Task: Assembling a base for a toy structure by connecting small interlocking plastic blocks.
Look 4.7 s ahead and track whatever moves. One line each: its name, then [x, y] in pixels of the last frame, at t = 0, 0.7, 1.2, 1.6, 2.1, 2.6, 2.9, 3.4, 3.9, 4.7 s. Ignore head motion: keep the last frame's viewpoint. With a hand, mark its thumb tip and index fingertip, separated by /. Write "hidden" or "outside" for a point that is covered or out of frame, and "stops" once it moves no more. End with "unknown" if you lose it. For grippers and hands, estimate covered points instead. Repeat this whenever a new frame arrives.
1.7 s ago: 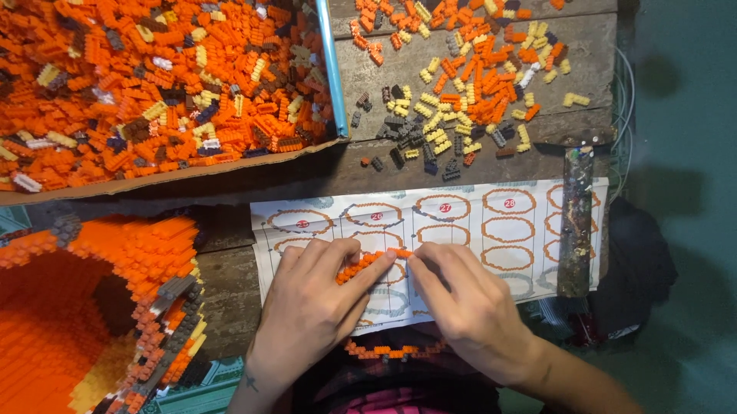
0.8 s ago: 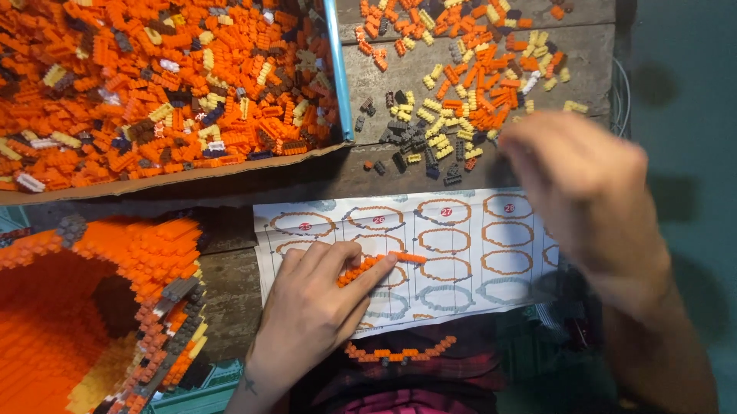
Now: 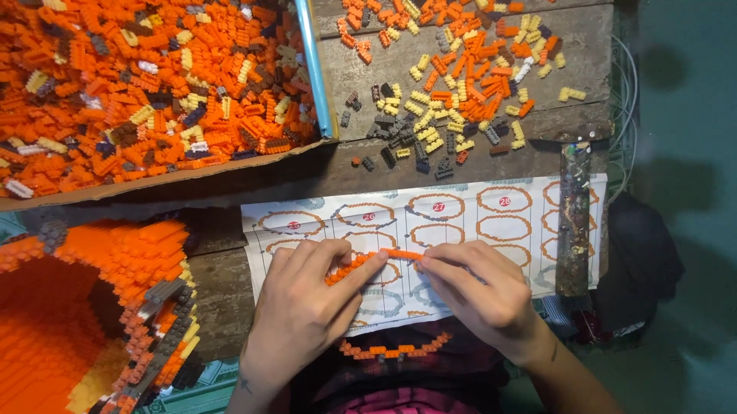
small orange block: hidden hidden hidden hidden hidden hidden [494, 105] [463, 244] [441, 257] hidden
right hand: [422, 269]/[424, 261] [423, 270]/[427, 263] [425, 279]/[427, 265] [489, 50]/[486, 43] [463, 61]/[463, 50] [464, 45]/[486, 55] [482, 113]/[494, 114] [464, 269]/[465, 256] [434, 270]/[440, 265] [438, 275]/[433, 259]

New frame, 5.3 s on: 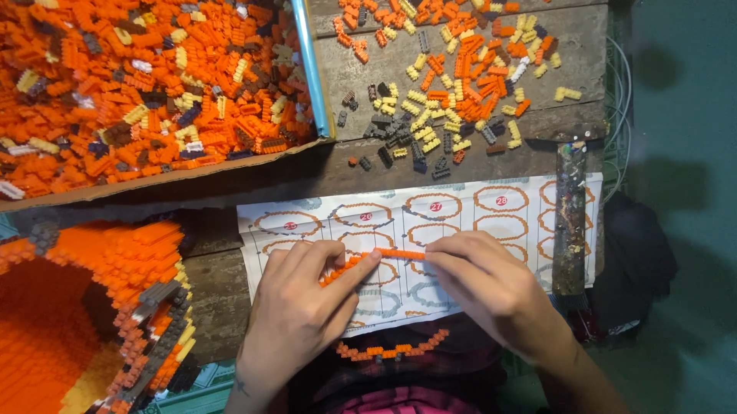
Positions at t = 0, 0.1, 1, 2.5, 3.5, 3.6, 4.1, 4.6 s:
right hand: [426, 276]/[427, 255] [426, 273]/[432, 257] [426, 266]/[435, 263] [428, 275]/[426, 255] [436, 263]/[442, 253] [436, 265]/[441, 253] [428, 263]/[437, 261] [426, 262]/[438, 262]

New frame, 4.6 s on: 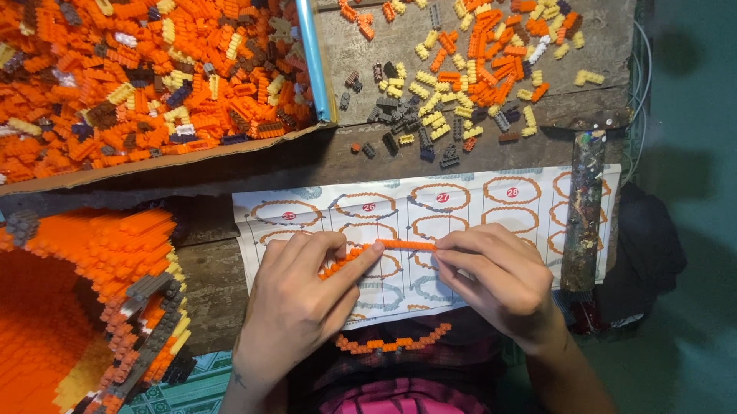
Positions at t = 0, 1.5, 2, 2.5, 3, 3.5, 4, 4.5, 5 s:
small orange block: hidden hidden [496, 99] [484, 164] [466, 238] [445, 254] [438, 253] stops
right hand: [431, 257]/[443, 258] [433, 265]/[434, 254] [498, 101]/[502, 78] [491, 186]/[489, 176] [469, 257]/[469, 243] [451, 274]/[452, 261] [441, 270]/[443, 260] stops

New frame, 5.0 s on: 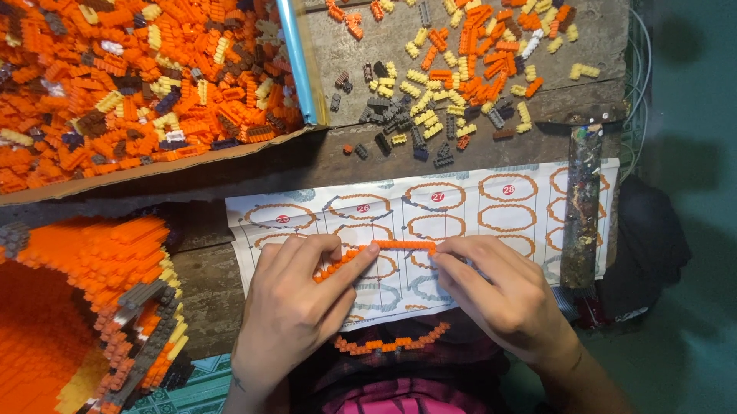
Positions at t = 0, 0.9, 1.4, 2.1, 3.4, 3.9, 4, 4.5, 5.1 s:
small orange block: hidden hidden hidden [491, 92] [462, 242] [446, 261] stops
right hand: [439, 266]/[439, 259] [443, 268]/[436, 255] [437, 264]/[437, 256] [504, 96]/[502, 80] [466, 257]/[467, 243] [447, 274]/[448, 266] [449, 272]/[448, 265] [446, 270]/[446, 266] [449, 268]/[451, 262]

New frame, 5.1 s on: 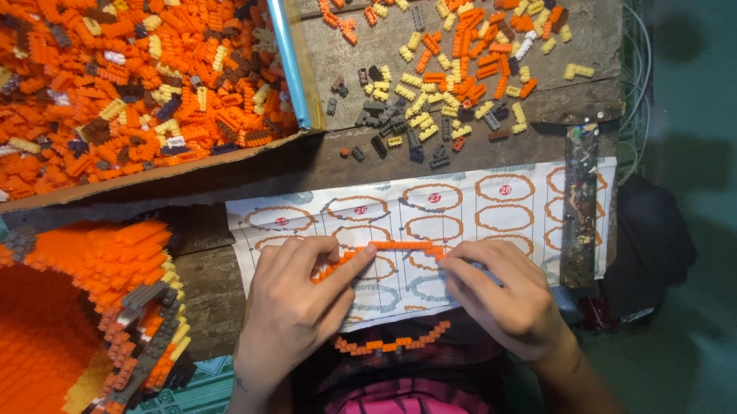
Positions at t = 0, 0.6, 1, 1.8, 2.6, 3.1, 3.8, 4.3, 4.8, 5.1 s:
open ring of orange blocks: [350, 254] [350, 254] [350, 254] [345, 233] [348, 211] [350, 211] [351, 206] stops
small orange block: [442, 258] [442, 254] [444, 261] [401, 226] [401, 214] [396, 212] [390, 208] stops
small orange block: hidden hidden hidden hidden hidden hidden hidden hidden [419, 232] [402, 212]
left hand: [352, 281]/[369, 245] [351, 280]/[368, 245] [351, 282]/[367, 246] [334, 268]/[338, 260] [359, 267]/[365, 218] [362, 267]/[367, 215] [360, 262]/[355, 212] [363, 261]/[370, 208] [382, 254]/[387, 204] [382, 254]/[387, 205]
right hand: [446, 268]/[447, 262] [448, 269]/[445, 258] [414, 359]/[429, 331] [429, 324]/[423, 310] [413, 319]/[424, 295] [398, 30]/[396, 21] [466, 226]/[454, 204] [442, 257]/[434, 242] [425, 248]/[425, 233] [406, 229]/[409, 220]

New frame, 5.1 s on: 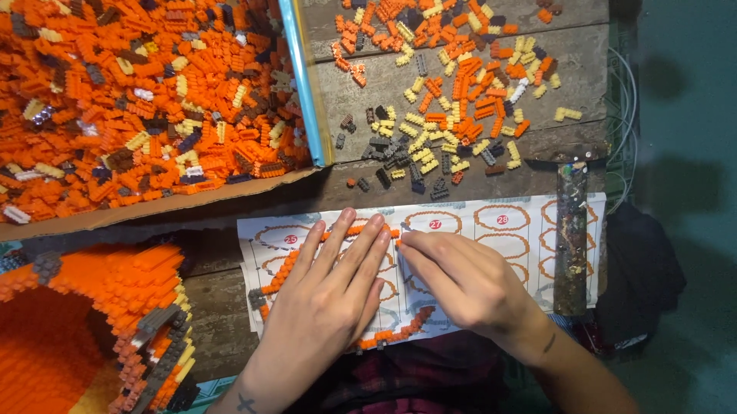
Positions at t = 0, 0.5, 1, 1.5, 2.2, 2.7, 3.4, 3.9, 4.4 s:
small orange block: hidden hidden hidden hidden [441, 114] [455, 195] [432, 249] [428, 244] [400, 243]
right hand: [407, 257]/[409, 248] [401, 250]/[402, 240] [412, 247]/[402, 240] [455, 197]/[431, 192] [461, 128]/[470, 117] [454, 199]/[459, 199] [433, 266]/[432, 256] [425, 260]/[429, 251] [404, 261]/[406, 250]

